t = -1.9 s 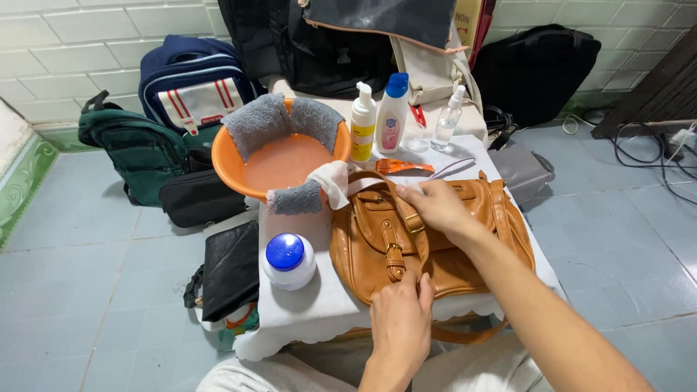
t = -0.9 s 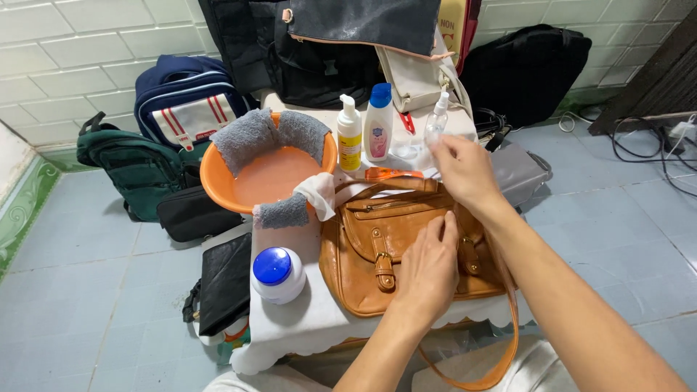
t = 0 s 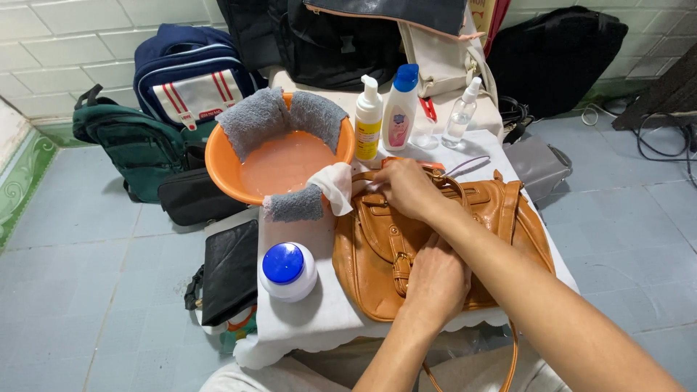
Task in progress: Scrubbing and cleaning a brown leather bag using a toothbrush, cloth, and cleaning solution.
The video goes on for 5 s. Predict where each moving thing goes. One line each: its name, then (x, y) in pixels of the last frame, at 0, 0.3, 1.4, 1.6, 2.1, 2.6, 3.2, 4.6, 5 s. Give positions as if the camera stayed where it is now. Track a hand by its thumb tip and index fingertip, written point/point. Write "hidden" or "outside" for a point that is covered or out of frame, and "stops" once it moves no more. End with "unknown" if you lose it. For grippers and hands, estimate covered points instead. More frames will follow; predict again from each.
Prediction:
small crumpled white wipe: (376, 167) (353, 168) (389, 163) (410, 150) (405, 161) (421, 159) (373, 192) (393, 197) (427, 188)
left hand: (466, 259)/(465, 257) (459, 258)/(462, 230) (464, 253)/(459, 219) (463, 237)/(446, 212) (422, 215)/(440, 234) (441, 221)/(431, 231) (442, 231)/(448, 245) (457, 242)/(461, 242) (464, 250)/(470, 251)
right hand: (385, 187)/(373, 190) (353, 199)/(341, 199) (393, 175)/(390, 163) (398, 155)/(393, 156) (398, 159)/(388, 155) (412, 173)/(412, 154) (376, 191)/(372, 187) (398, 204)/(392, 189) (365, 187)/(356, 176)

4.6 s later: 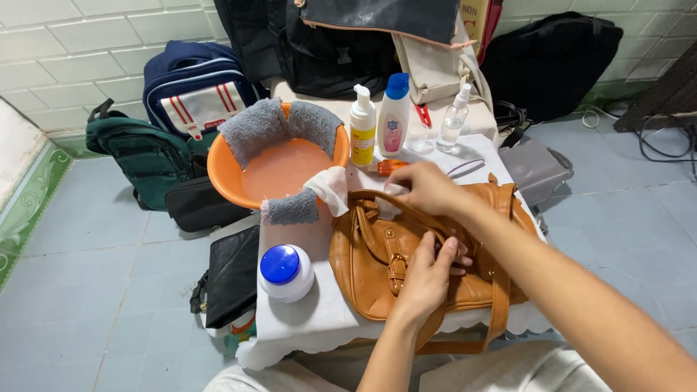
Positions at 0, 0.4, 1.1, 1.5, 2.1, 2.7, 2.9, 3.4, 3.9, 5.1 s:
brown leather bag: (433, 253) (437, 254) (433, 250) (432, 247) (431, 244) (432, 246) (431, 248) (437, 252) (448, 248) (429, 246)
small crumpled white wipe: (390, 199) (423, 190) (483, 172) (356, 132) (301, 179) (285, 182) (291, 178) stops
white cloth: (330, 188) (330, 188) (330, 188) (330, 188) (330, 183) (289, 184) (297, 181) stops
left hand: (449, 240)/(454, 241) (456, 247)/(462, 249) (445, 231)/(449, 239) (430, 225)/(424, 227) (422, 256)/(410, 227) (425, 267)/(423, 264) (423, 269)/(405, 233) (365, 228)/(359, 220) (365, 272)/(345, 242) (381, 329)/(345, 296)
right hand: (392, 205)/(386, 190) (360, 189)/(352, 179) (488, 165)/(485, 165) (361, 145)/(358, 105) (314, 191)/(334, 170) (279, 187)/(285, 179) (287, 141)/(283, 131) (491, 317)/(519, 321) (589, 195)/(576, 215) (387, 170)/(385, 162)

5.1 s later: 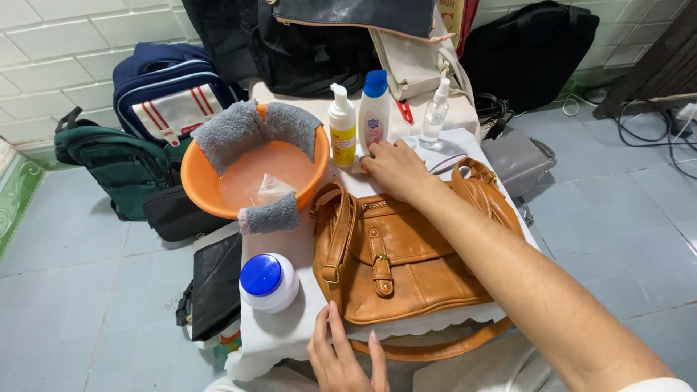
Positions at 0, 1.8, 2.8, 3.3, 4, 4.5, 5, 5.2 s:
orange tube with white cap: (381, 166) outside (463, 388) (488, 233) (440, 236) (432, 241) stops
left hand: (374, 339)/(335, 308) outside outside (407, 327)/(398, 317) (393, 311)/(394, 293) stops
right hand: (373, 174)/(371, 166) outside (460, 391)/(438, 378) (490, 252)/(470, 233) (439, 247)/(448, 239) (431, 252)/(445, 245) (428, 250)/(439, 250) (428, 251)/(442, 251)

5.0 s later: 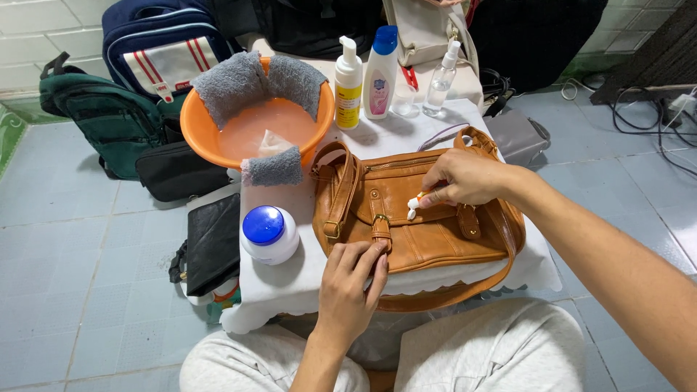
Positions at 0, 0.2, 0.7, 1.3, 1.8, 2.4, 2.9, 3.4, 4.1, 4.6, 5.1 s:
orange tube with white cap: (425, 197) (424, 197) (421, 197) (439, 188) (458, 178) (463, 223) (440, 272) (418, 282) (405, 197) (392, 132) (409, 140)
left hand: (384, 257)/(386, 240) (384, 257)/(385, 240) (383, 258)/(384, 240) (382, 258)/(383, 239) (382, 258)/(381, 242) (430, 257)/(425, 237) (422, 277)/(424, 261) (398, 281)/(401, 270) (357, 240)/(360, 220) (370, 249)/(368, 243) (375, 245)/(369, 253)
right hand: (424, 207)/(434, 207) (423, 207)/(437, 208) (420, 207)/(431, 207) (438, 199)/(441, 199) (457, 190)/(448, 186) (458, 240)/(447, 219) (454, 287)/(433, 268) (434, 298)/(415, 280) (421, 205)/(401, 196) (403, 132)/(384, 122) (446, 136)/(442, 123)

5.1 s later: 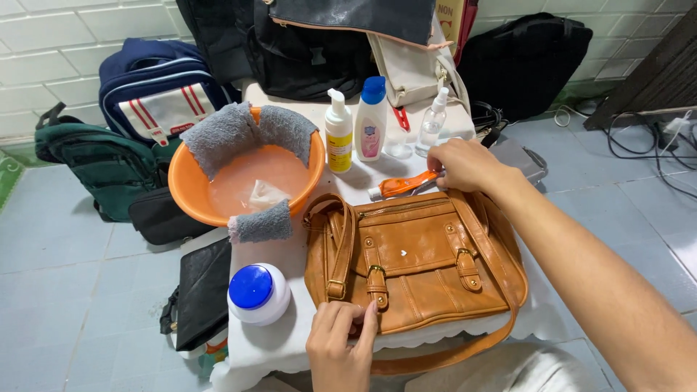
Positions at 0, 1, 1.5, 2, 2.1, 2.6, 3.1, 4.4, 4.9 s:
purple and white toothbrush: (438, 174) (463, 265) (450, 286) (437, 286) (454, 279) (425, 289) (417, 305) (450, 276) (442, 269)
left hand: (372, 309)/(365, 319) (389, 308)/(362, 292) (377, 301)/(361, 306) (389, 298)/(361, 307) (388, 297)/(362, 303) (378, 292)/(363, 306) stops
right hand: (443, 183)/(438, 170) (483, 279)/(467, 280) (467, 308)/(456, 286) (466, 305)/(447, 285) (473, 300)/(455, 282) (447, 312)/(431, 287) (449, 337)/(426, 302) (467, 296)/(450, 279) (448, 293)/(435, 253)

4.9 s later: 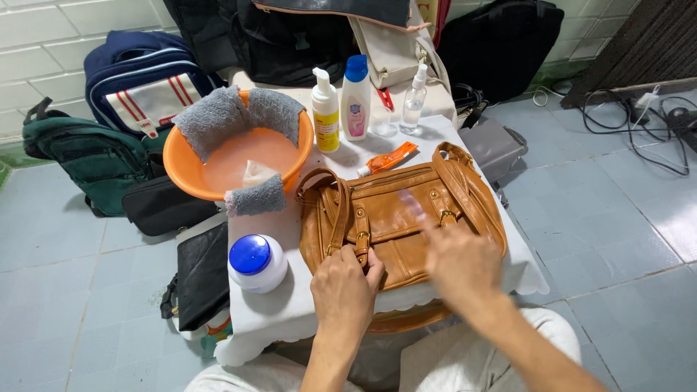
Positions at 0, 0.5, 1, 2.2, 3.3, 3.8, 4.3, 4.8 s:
purple and white toothbrush: (423, 220) (400, 241) (433, 231) (411, 235) (410, 240) (390, 222) (387, 219) (384, 210)
right hand: (431, 244)/(417, 209) (427, 261)/(410, 236) (457, 251)/(438, 235) (436, 251)/(424, 245) (436, 263)/(420, 242) (411, 249)/(401, 216) (397, 242)/(391, 209) (392, 238)/(393, 207)

